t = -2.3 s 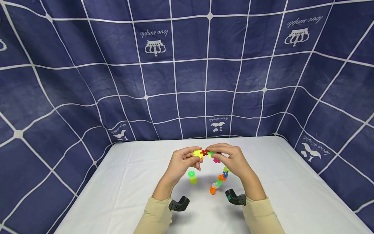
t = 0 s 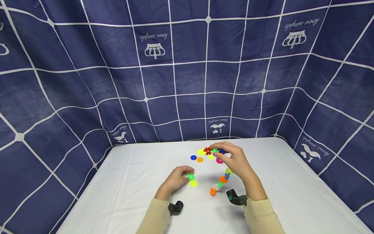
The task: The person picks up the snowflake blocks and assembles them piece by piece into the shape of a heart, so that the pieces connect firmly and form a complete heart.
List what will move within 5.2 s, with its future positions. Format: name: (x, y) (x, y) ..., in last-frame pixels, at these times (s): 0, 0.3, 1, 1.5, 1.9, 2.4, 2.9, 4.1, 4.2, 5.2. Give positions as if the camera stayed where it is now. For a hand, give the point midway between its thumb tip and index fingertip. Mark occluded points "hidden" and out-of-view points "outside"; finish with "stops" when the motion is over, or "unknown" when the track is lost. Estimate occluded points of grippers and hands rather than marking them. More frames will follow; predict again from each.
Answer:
green snowflake block: (191, 177) (190, 177) (189, 169) (188, 155) (192, 153) (194, 153) (196, 154) (198, 152) stops
left hand: (190, 178) (190, 179) (187, 170) (188, 156) (193, 154) (193, 155) (196, 156) (194, 161) (193, 164) (193, 187)

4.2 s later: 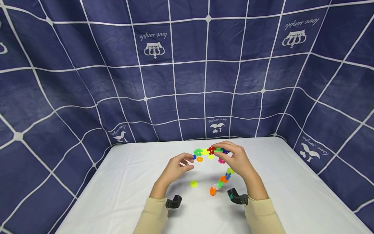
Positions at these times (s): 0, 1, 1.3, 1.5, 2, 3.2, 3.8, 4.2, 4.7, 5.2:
yellow snowflake block: (194, 184) (193, 184) (194, 183) (193, 182) (194, 171) (190, 153) (191, 153) stops
left hand: (192, 164) (192, 187) (192, 187) (192, 186) (193, 176) (192, 155) (192, 156) (192, 155) (193, 156) (195, 158)

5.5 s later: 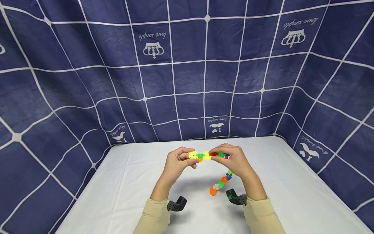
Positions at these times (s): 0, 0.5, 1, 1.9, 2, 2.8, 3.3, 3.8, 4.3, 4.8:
green snowflake block: (200, 155) (201, 155) (200, 154) (197, 153) (197, 153) (201, 154) (206, 149) (210, 148) stops
yellow snowflake block: (193, 155) (193, 155) (192, 153) (190, 153) (190, 153) (194, 154) (199, 149) (203, 147) stops
right hand: (209, 158) (209, 157) (212, 154) (216, 154) (215, 154) (206, 158) (212, 154) (216, 153) stops

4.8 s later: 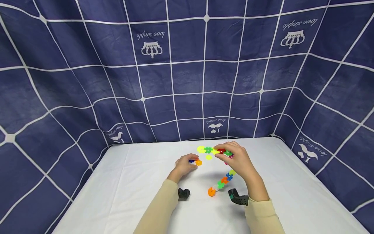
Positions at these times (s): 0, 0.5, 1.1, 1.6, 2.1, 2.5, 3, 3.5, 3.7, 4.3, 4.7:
yellow snowflake block: (201, 150) (201, 150) (201, 151) (201, 151) (200, 152) (199, 154) (200, 156) stops
orange snowflake block: (199, 162) (200, 167) (198, 169) (195, 162) (193, 158) (191, 156) (192, 157) (194, 158) (194, 159) (195, 159) (196, 156)
blue snowflake block: (191, 161) (194, 164) (193, 167) (191, 170) stops
left hand: (196, 164) (199, 169) (195, 171) (192, 163) (190, 157) (190, 156) (191, 158) (193, 159) (192, 160) (193, 160) (194, 156)

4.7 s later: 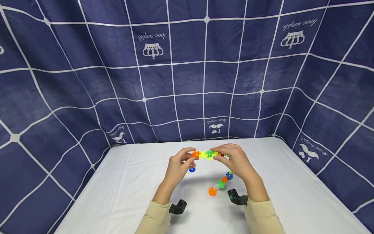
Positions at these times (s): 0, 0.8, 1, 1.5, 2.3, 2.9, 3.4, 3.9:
yellow snowflake block: (203, 155) (209, 151) (209, 150) (208, 151) (208, 151) (207, 152) stops
orange snowflake block: (196, 155) (202, 150) (203, 150) (201, 150) (202, 151) (200, 152) stops
yellow snowflake block: (209, 158) (209, 158) (209, 158) (209, 158) (207, 165) (202, 164) (190, 153) (187, 152)
left hand: (195, 156) (200, 161) (203, 160) (207, 161) (208, 168) (203, 169) (192, 154) (190, 153)
right hand: (210, 157) (217, 153) (217, 153) (216, 154) (216, 154) (215, 155) stops

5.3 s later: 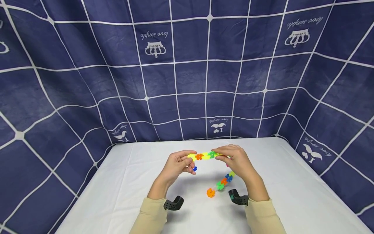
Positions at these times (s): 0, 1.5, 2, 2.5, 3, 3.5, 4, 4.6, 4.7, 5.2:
multicolored snowflake block chain: (232, 174) (228, 179) (227, 180) (226, 181) (229, 179) (229, 179) (229, 181) (230, 182) stops
blue snowflake block: (195, 168) (195, 168) (195, 168) (195, 168) (195, 168) (195, 168) (191, 172) (187, 174) (187, 173) (190, 161)
left hand: (193, 158) (196, 159) (195, 159) (195, 159) (192, 159) (191, 169) (191, 173) (188, 177) (188, 176) (190, 164)
right hand: (213, 157) (204, 161) (202, 161) (201, 161) (205, 157) stops

